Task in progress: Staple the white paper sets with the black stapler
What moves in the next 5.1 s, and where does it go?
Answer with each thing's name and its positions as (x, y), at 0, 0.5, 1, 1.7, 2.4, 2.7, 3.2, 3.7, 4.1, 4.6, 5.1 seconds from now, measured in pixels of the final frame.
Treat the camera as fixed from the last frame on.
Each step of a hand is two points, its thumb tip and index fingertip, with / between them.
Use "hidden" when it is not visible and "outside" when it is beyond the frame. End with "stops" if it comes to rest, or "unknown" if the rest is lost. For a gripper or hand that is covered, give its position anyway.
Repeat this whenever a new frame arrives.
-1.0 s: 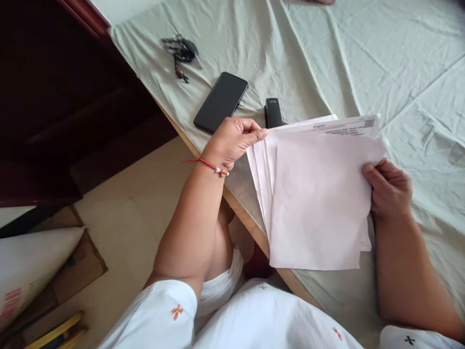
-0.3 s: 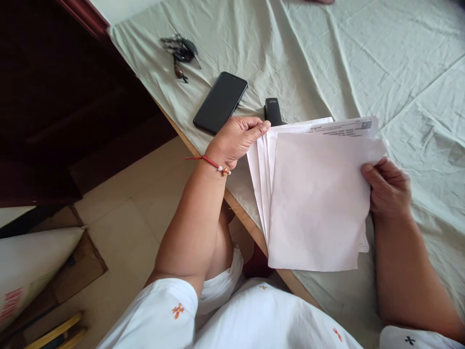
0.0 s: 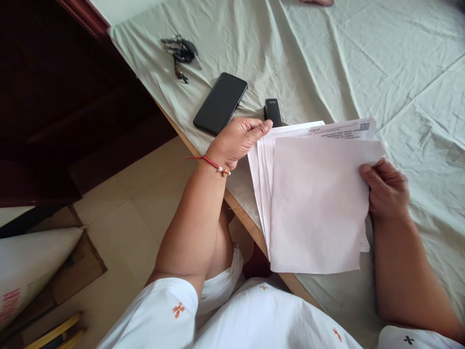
stack of white paper sheets: (316, 198) (317, 195) (316, 193) (313, 193) (315, 201) (314, 203) (313, 207) (313, 207) (313, 207) (314, 195) (331, 158)
left hand: (281, 118)/(258, 140) (278, 125)/(255, 144) (272, 133)/(267, 141) (277, 119)/(258, 139) (273, 140)/(264, 147) (276, 144)/(271, 149) (274, 147)/(271, 154) (283, 148)/(273, 153) (282, 152)/(277, 155) (279, 138)/(274, 142) (279, 107)/(267, 118)
right hand: (359, 168)/(360, 165) (361, 166)/(365, 167) (363, 164)/(367, 167) (364, 166)/(366, 168) (373, 163)/(378, 165) (367, 166)/(370, 167) (364, 166)/(370, 167) (362, 166)/(368, 168) (361, 166)/(367, 168) (362, 167)/(369, 152) (369, 192)/(365, 182)

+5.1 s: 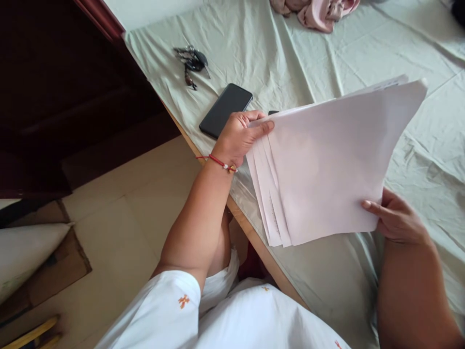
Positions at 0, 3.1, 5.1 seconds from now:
stack of white paper sheets: (325, 169) (347, 147) (327, 213)
left hand: (282, 121)/(270, 129) (277, 155)/(269, 165) (275, 186)/(272, 186)
right hand: (359, 202)/(356, 192) (348, 196)/(366, 182) (355, 185)/(357, 192)

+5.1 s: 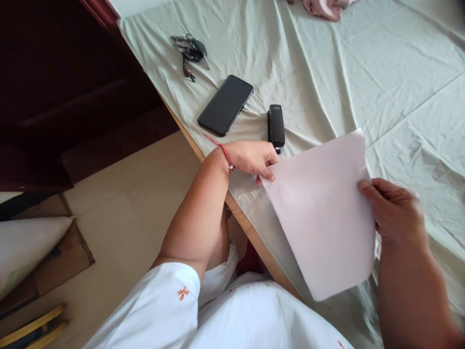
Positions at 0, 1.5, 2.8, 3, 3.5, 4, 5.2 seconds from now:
stack of white paper sheets: (327, 211) (316, 203) (322, 201) (320, 197) (317, 198) stops
left hand: (274, 183)/(271, 183) (276, 131)/(268, 143) (282, 116)/(266, 142) (286, 120)/(269, 152) (286, 153)/(266, 149) (285, 142)/(265, 148) (264, 145)/(259, 148)
right hand: (358, 183)/(359, 190) (348, 179)/(349, 185) (362, 183)/(363, 187) (358, 181)/(357, 186) (347, 186)/(352, 179) (350, 183)/(350, 178) (347, 183)/(348, 178)

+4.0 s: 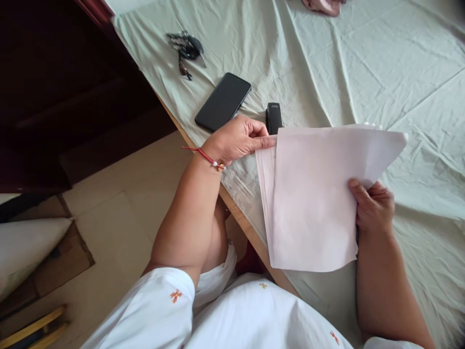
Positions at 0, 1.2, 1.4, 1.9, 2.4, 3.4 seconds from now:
stack of white paper sheets: (318, 196) (316, 197) (316, 195) (314, 195) (315, 200) (309, 203)
left hand: (283, 140)/(263, 147) (263, 144)/(257, 147) (265, 139)/(256, 143) (267, 135)/(255, 142) (278, 151)/(273, 156) (288, 152)/(277, 160)
right hand: (350, 182)/(350, 176) (347, 182)/(348, 177) (347, 181)/(348, 177) (346, 182)/(347, 176) (345, 183)/(347, 177) (339, 190)/(343, 183)

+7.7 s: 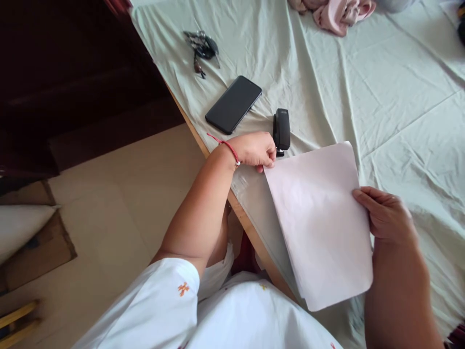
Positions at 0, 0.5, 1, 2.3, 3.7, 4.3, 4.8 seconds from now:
stack of white paper sheets: (323, 221) (319, 213) (316, 207) (321, 213) (317, 204) (316, 212) (316, 213)
left hand: (270, 169)/(270, 169) (266, 146)/(268, 149) (285, 134)/(274, 144) (293, 165)/(283, 167) (283, 156)/(272, 161) (294, 168)/(283, 171) (292, 179)/(290, 180)

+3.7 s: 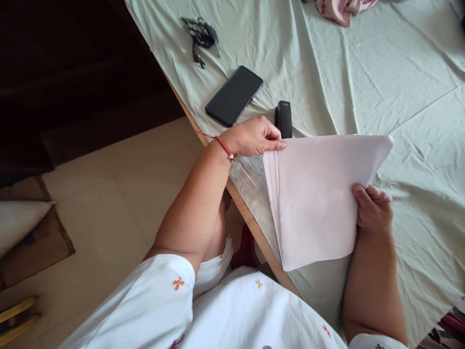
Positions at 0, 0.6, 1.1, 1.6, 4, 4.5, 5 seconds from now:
stack of white paper sheets: (318, 198) (317, 205) (317, 207) (324, 168) (339, 160) (344, 186) (329, 211)
left hand: (285, 149)/(273, 154) (296, 161)/(284, 164) (294, 172)/(291, 174) (284, 142)/(281, 146) (291, 159)/(263, 158) (306, 180)/(283, 177) (291, 183)/(283, 185)
right hand: (352, 186)/(349, 183) (348, 192)/(350, 187) (348, 192)/(349, 187) (414, 194)/(373, 180) (344, 204)/(350, 200) unknown

